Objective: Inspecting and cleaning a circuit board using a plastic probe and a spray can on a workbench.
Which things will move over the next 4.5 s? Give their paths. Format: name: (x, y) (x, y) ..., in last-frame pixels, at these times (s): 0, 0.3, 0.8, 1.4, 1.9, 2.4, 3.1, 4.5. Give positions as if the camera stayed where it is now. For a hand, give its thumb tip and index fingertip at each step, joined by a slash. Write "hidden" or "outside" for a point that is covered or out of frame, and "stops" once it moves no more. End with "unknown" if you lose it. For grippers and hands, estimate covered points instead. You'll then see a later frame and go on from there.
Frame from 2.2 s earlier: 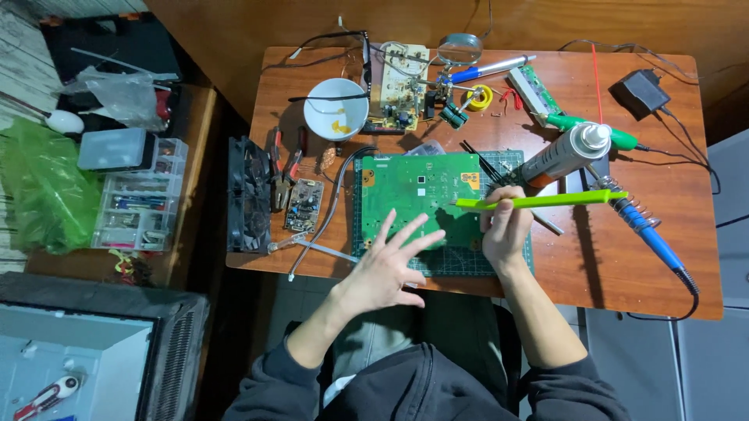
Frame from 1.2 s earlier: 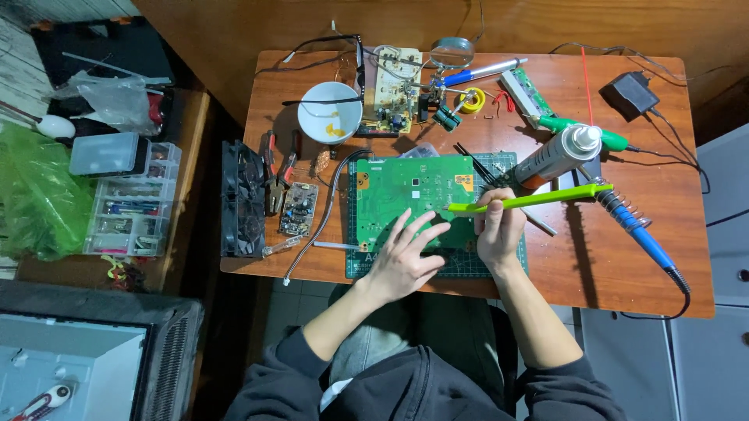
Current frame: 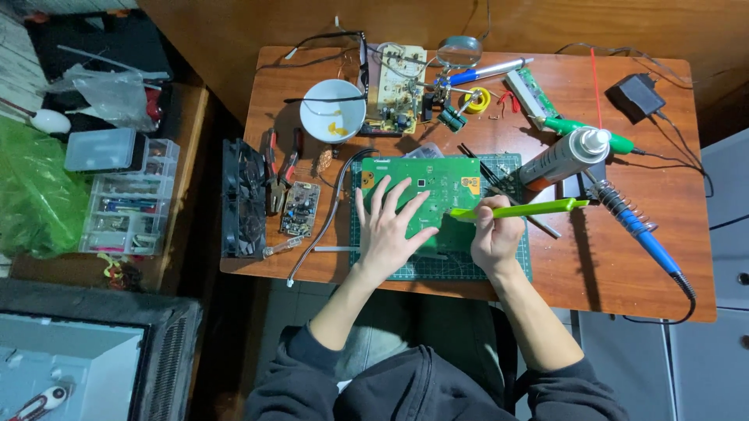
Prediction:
lime green plastic probe brush: (518, 209) (512, 211) (516, 210) (504, 217) (499, 220) (502, 216) (518, 199) (544, 226)
right hand: (487, 211)/(475, 209) (479, 209)/(467, 207) (487, 211)/(471, 207) (474, 217)/(466, 210) (473, 218)/(461, 208) (477, 218)/(463, 210) (500, 202)/(474, 207) (500, 210)/(492, 209)

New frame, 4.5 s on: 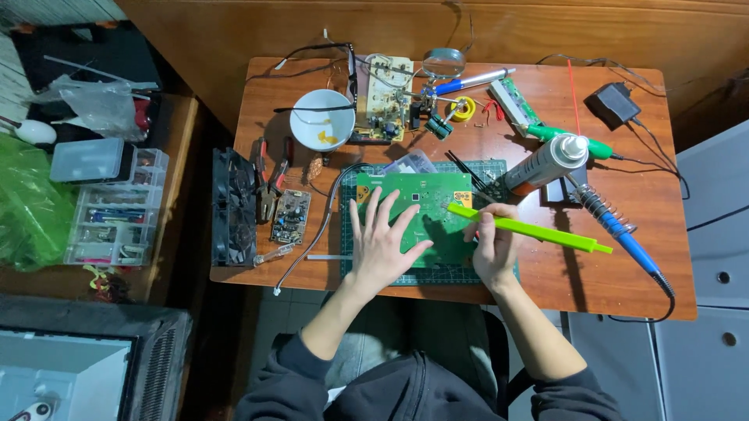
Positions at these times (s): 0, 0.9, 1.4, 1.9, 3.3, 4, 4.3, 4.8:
lime green plastic probe brush: (529, 230) (496, 233) (500, 234) (505, 233) (506, 232) (505, 238) (502, 236) (523, 236)
right hand: (486, 215)/(479, 214) (458, 223)/(456, 222) (463, 224)/(459, 223) (469, 223)/(465, 225) (468, 224)/(464, 223) (466, 226)/(463, 227) (465, 226)/(462, 227) (483, 223)/(477, 226)

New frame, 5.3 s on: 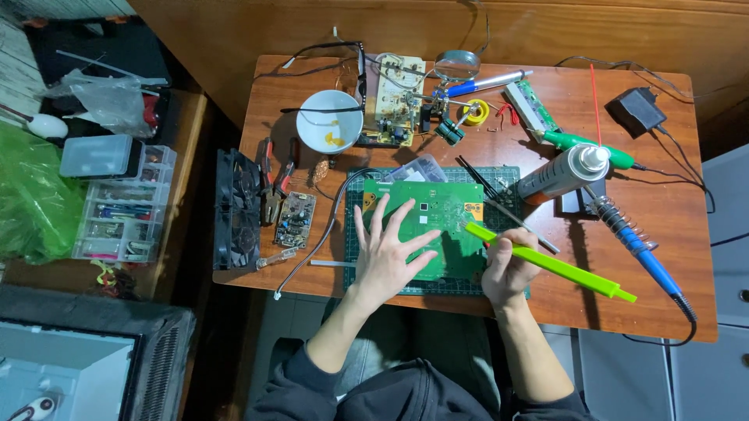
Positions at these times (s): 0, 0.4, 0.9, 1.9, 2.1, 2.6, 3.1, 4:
lime green plastic probe brush: (550, 263) (517, 269) (551, 281) (546, 255) (534, 262) (510, 255) (502, 254) (502, 254)
spray can with red straw: (562, 174) (562, 174) (562, 174) (562, 174) (562, 174) (562, 174) (562, 174) (483, 226)
right hand: (512, 238)/(501, 238) (501, 239)/(499, 230) (532, 257)/(550, 254) (589, 273)/(574, 259) (552, 276)/(544, 269) (512, 277)/(510, 262) (514, 211)/(591, 190) (490, 229)/(553, 189)

